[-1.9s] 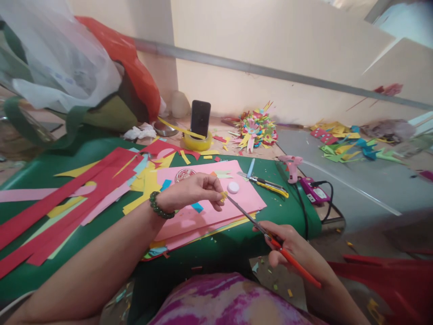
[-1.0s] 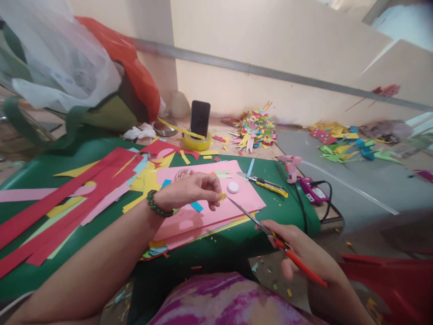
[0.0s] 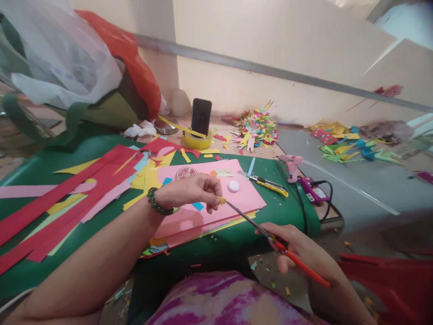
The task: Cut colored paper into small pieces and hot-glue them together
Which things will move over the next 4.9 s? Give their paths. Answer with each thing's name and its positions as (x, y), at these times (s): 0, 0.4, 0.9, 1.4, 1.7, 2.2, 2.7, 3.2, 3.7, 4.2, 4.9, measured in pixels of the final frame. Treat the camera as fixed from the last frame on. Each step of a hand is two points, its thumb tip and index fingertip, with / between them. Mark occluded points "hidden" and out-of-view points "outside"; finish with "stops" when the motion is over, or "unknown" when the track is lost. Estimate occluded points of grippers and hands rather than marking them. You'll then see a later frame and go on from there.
red and yellow handled scissors: (272, 237) (283, 217) (246, 194) (247, 194) (249, 194) (253, 191) (273, 226) (274, 239) stops
small yellow paper cutout: (222, 200) (225, 201) (229, 209) (230, 208) (231, 208) (232, 203) (229, 193) (229, 194) (228, 194) (227, 196) (227, 198)
left hand: (227, 207)/(218, 203) (233, 209)/(221, 205) (239, 215)/(226, 211) (241, 206)/(229, 208) (242, 206)/(229, 208) (243, 204)/(230, 206) (234, 193)/(224, 197) (234, 195)/(224, 198) (234, 195)/(224, 199) (232, 199)/(222, 202) (233, 200)/(221, 204)
right hand: (267, 270)/(260, 247) (268, 228)/(261, 214) (227, 206)/(231, 190) (234, 206)/(235, 188) (232, 206)/(236, 188) (230, 200)/(238, 185) (278, 252)/(257, 225) (259, 250)/(257, 241) (258, 254)/(256, 241) (266, 261)/(258, 243) (257, 264)/(260, 244)

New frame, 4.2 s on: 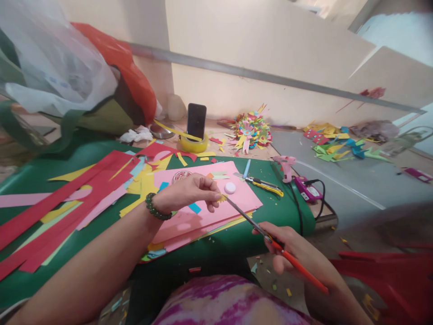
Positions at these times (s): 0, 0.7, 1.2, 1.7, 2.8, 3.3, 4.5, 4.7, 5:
right hand: (262, 259)/(256, 243) (254, 263)/(257, 244) (253, 261)/(258, 245) (253, 269)/(258, 243) (254, 267)/(259, 245) (250, 268)/(256, 242) (282, 271)/(254, 236) (282, 274)/(250, 237) (274, 265)/(249, 237)

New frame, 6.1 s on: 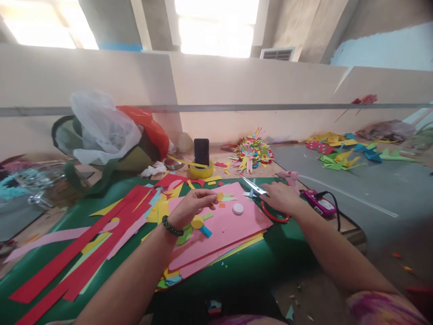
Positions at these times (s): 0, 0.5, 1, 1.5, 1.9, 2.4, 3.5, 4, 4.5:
left hand: (221, 197)/(216, 203) (221, 196)/(217, 199) (222, 198)/(220, 194) (222, 194)/(221, 193) (222, 193)/(220, 192) (222, 194)/(222, 194) (224, 198)/(221, 198) (222, 195)/(214, 198) (225, 200)/(222, 191)
right hand: (260, 193)/(259, 190) (218, 195)/(216, 185) (220, 195)/(218, 184) (217, 198)/(215, 190) (218, 197)/(216, 193) (217, 199)/(216, 195) (221, 193)/(217, 187) (218, 199)/(218, 187) (218, 195)/(218, 182)

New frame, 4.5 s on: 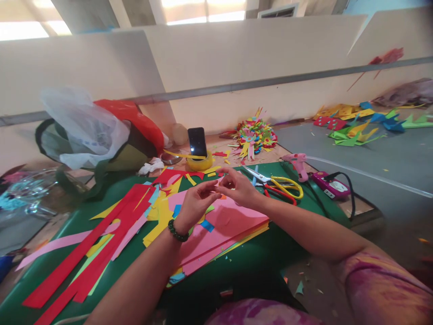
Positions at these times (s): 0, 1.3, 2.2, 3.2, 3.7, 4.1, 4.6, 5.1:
small yellow paper cutout: (216, 188) (215, 189) (214, 193) (217, 187) (214, 193) (212, 195) (213, 199) (217, 203)
left hand: (223, 193)/(220, 183) (218, 186)/(214, 188) (213, 195)/(215, 184) (217, 190)/(210, 177) (219, 194)/(213, 198) (215, 199)/(210, 200) (200, 189)/(194, 197) (199, 218)/(194, 214)
right hand: (216, 188)/(215, 174) (220, 191)/(213, 171) (214, 192)/(213, 175) (219, 189)/(216, 174) (216, 195)/(214, 177) (216, 196)/(213, 179) (219, 199)/(213, 185) (224, 190)/(218, 180)

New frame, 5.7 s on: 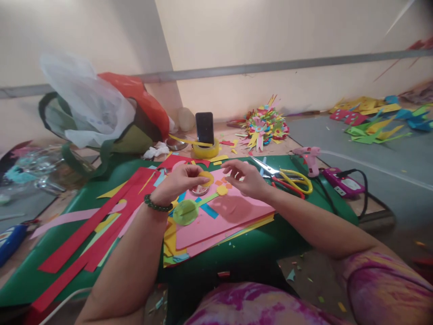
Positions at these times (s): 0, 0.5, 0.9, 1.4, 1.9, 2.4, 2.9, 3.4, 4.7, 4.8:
yellow paper circle: (206, 179) (218, 175) (221, 180) (223, 179) (223, 179) (221, 182) (219, 181) (219, 188) (225, 181) (224, 181)
left hand: (213, 181)/(204, 184) (223, 179)/(220, 183) (227, 183)/(225, 189) (226, 184)/(226, 191) (226, 183)/(224, 192) (225, 184)/(222, 194) (223, 187)/(216, 192) (226, 184)/(218, 187) (225, 187)/(227, 181) (224, 187)/(225, 174)
right hand: (226, 178)/(220, 169) (223, 182)/(217, 181) (220, 179)/(224, 181) (221, 178)/(226, 177) (220, 180)/(226, 169) (221, 181)/(224, 173) (233, 172)/(229, 168) (225, 190)/(221, 197) (222, 183)/(227, 172) (223, 184)/(226, 172)

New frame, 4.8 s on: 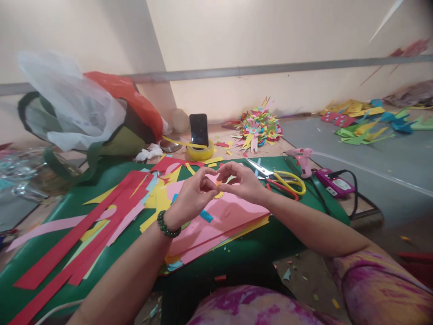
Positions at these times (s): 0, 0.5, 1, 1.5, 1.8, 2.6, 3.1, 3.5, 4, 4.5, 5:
red and yellow handled scissors: (275, 179) (275, 179) (275, 179) (275, 179) (275, 179) (270, 178) (270, 177) (247, 179) (249, 178) stops
yellow paper circle: (219, 184) (220, 188) (218, 185) (219, 182) (220, 191) (219, 187) (228, 192) (231, 195) (230, 196) (228, 192) (228, 191)
left hand: (219, 190)/(219, 177) (222, 192)/(218, 165) (224, 185)/(217, 192) (224, 181)/(215, 189) (228, 196)/(219, 195) (224, 189)/(217, 189) (234, 195)/(224, 197) (238, 200)/(230, 200) (240, 198)/(229, 203) (239, 198)/(229, 204) (239, 200)/(229, 206)
right hand: (217, 187)/(220, 175) (220, 184)/(221, 176) (222, 194)/(220, 193) (218, 187)/(226, 183) (220, 195)/(220, 189) (280, 188)/(275, 174) (245, 191)/(255, 168) (228, 192)/(243, 166) (228, 192)/(242, 167) stops

